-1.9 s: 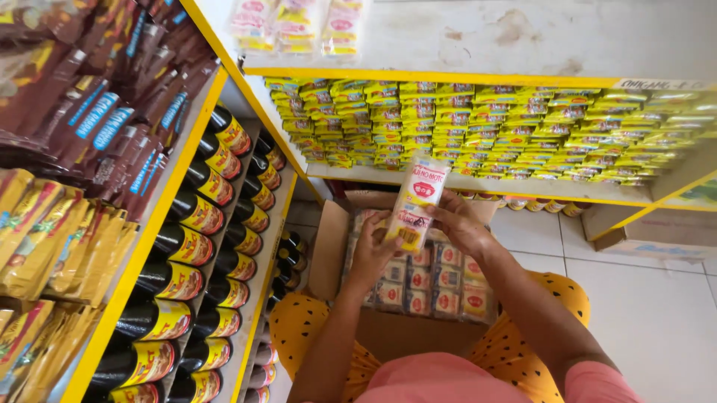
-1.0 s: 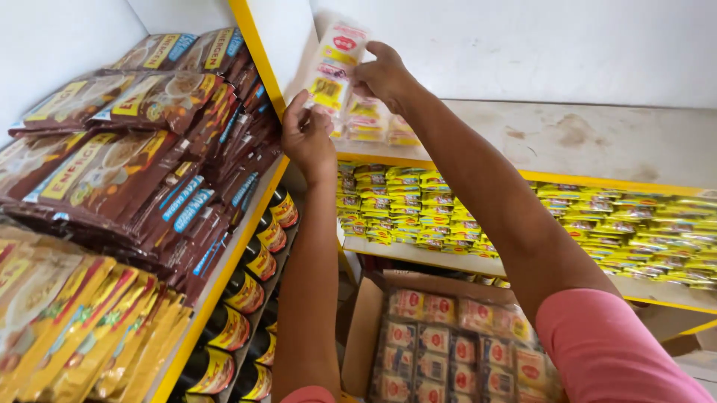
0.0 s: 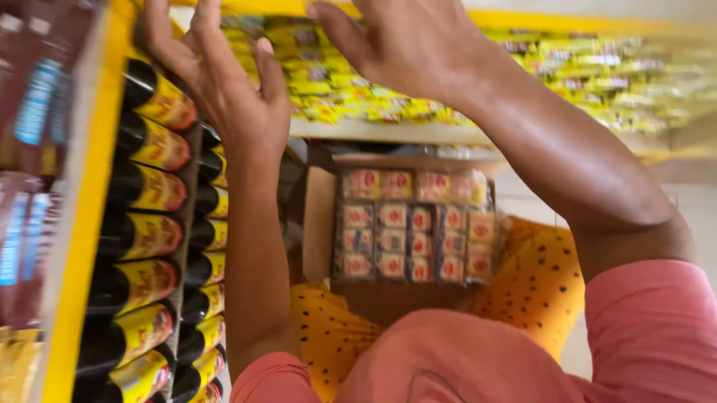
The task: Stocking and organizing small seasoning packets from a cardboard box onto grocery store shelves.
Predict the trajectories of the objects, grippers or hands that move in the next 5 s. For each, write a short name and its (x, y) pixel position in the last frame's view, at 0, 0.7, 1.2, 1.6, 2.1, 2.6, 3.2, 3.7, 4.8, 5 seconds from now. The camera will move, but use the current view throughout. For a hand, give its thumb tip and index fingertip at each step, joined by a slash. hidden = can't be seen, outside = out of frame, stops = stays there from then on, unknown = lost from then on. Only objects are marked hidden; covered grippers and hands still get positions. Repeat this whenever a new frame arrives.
Ajinomoto seasoning packet bundle: (479, 245) (479, 245) (493, 258) (493, 257) (475, 249) (445, 253) (452, 269) (454, 253) (458, 248) (458, 245)
left hand: (257, 62)/(211, 3) (458, 250)/(451, 230) (485, 299)/(480, 271) (484, 294)/(481, 270) (505, 305)/(473, 250) (439, 263)/(427, 244) (439, 264)/(437, 269) (416, 242)/(407, 227) (441, 261)/(430, 247) (447, 263)/(436, 247)
right hand: (317, 13)/outside (494, 227)/(491, 213) (509, 243)/(523, 228) (508, 241)/(511, 240) (481, 246)/(482, 237) (452, 237)/(457, 233) (458, 242)/(452, 233) (473, 217)/(470, 227) (488, 209)/(488, 212) (490, 207)/(489, 209)

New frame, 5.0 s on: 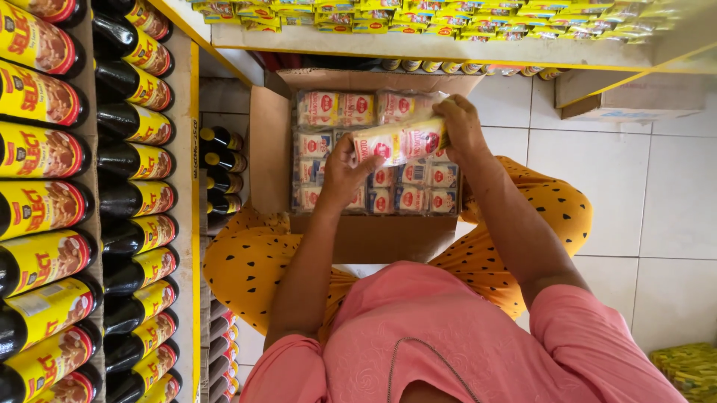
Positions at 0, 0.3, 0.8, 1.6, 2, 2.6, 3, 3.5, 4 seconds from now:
Ajinomoto seasoning packet bundle: (400, 143) (377, 149) (364, 166) (364, 121) (360, 83) outside outside outside hidden
left hand: (383, 160)/(374, 145) (345, 142)/(344, 143) (336, 141)/(332, 155) (347, 138)/(353, 129) (344, 149)/(333, 108) outside outside outside outside
right hand: (438, 102)/(438, 104) (405, 125)/(400, 120) (376, 169)/(368, 145) (371, 117)/(366, 124) (381, 72)/(365, 72) outside outside outside unknown

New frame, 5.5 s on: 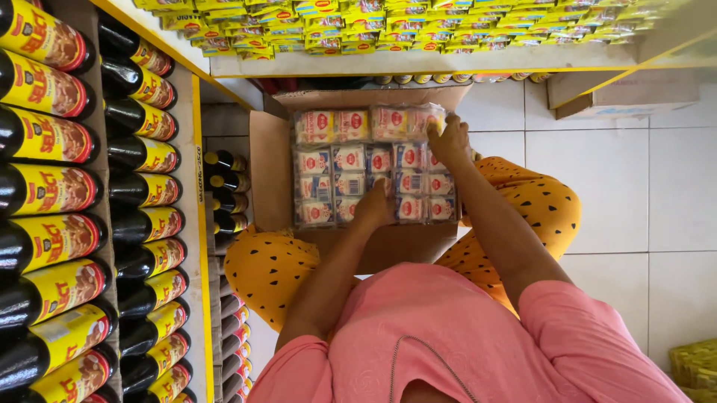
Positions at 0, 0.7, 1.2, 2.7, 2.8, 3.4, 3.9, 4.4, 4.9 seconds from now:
Ajinomoto seasoning packet bundle: (408, 123) (385, 142) (351, 175) (375, 155) (381, 154) (370, 160) (362, 159) (363, 185) (355, 187)
left hand: (393, 201)/(382, 179) (359, 142)/(372, 148) (340, 162)/(339, 156) (346, 160)/(329, 142) (373, 170)/(350, 143) (376, 172)/(357, 138) (371, 169)/(346, 142) (366, 187)/(341, 142) (342, 173)/(331, 164)
right hand: (429, 131)/(446, 120) (397, 150)/(405, 135) (359, 206)/(361, 182) (381, 137)/(372, 136) (385, 133)/(373, 138) (385, 130)/(361, 133) (373, 147)/(359, 157) (364, 181)/(358, 179) (372, 183)/(365, 183)

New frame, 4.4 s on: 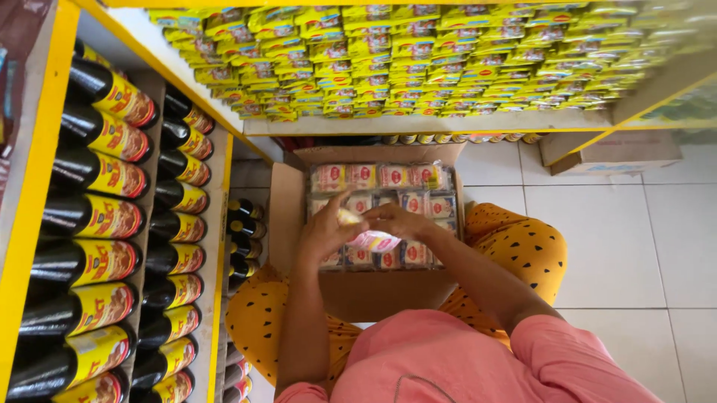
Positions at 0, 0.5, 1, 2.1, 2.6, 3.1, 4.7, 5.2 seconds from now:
Ajinomoto seasoning packet bundle: (365, 228) (359, 230) (333, 184) outside outside outside outside hidden
left hand: (367, 228)/(346, 190) (346, 215)/(337, 208) (286, 187)/(288, 185) outside outside outside outside unknown
right hand: (366, 224)/(361, 223) (373, 225)/(367, 226) (388, 177)/(372, 161) outside outside unknown

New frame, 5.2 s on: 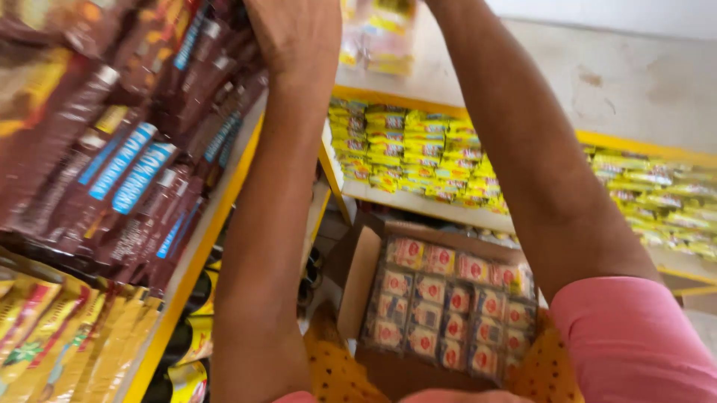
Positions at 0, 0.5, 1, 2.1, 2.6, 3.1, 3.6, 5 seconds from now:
Ajinomoto seasoning packet bundle: (490, 273) (490, 273) (484, 278) (497, 269) (489, 308) (474, 322) (471, 326) (463, 309)

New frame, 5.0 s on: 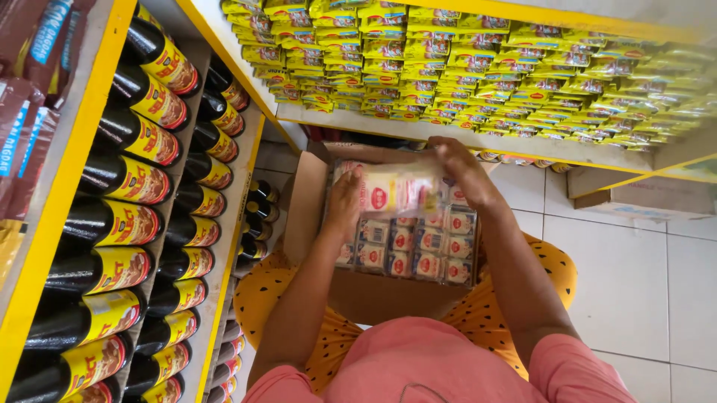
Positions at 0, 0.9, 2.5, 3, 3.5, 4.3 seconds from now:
Ajinomoto seasoning packet bundle: (398, 193) (373, 194) hidden hidden hidden hidden
left hand: (355, 172)/(368, 181) (357, 165)/(360, 153) unknown
right hand: (448, 143)/(427, 141) (383, 190)/(379, 176) unknown

